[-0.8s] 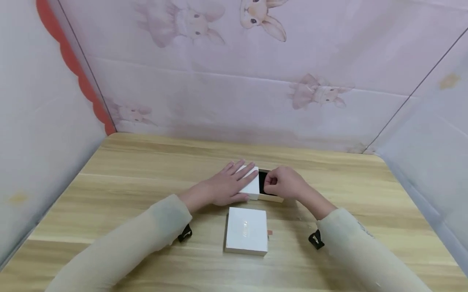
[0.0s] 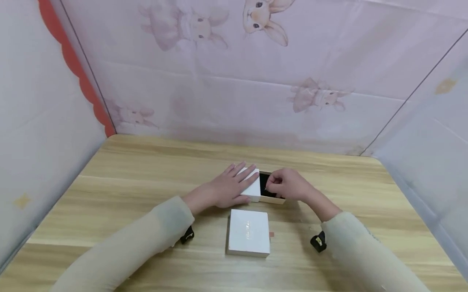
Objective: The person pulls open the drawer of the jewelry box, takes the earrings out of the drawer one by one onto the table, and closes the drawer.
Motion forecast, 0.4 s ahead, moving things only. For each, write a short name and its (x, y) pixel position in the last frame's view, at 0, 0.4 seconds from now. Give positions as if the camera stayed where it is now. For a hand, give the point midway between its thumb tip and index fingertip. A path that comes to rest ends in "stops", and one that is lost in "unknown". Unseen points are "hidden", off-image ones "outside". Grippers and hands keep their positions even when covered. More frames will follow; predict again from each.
small thin earring: (267, 191) (293, 190)
right hand: (266, 187) (290, 185)

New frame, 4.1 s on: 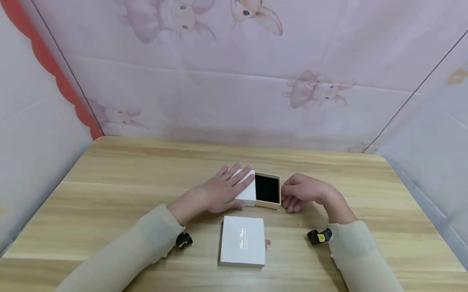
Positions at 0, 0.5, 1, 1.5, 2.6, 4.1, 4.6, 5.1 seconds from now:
right hand: (280, 196) (277, 196) (275, 195) (274, 194) (271, 194) (268, 193) stops

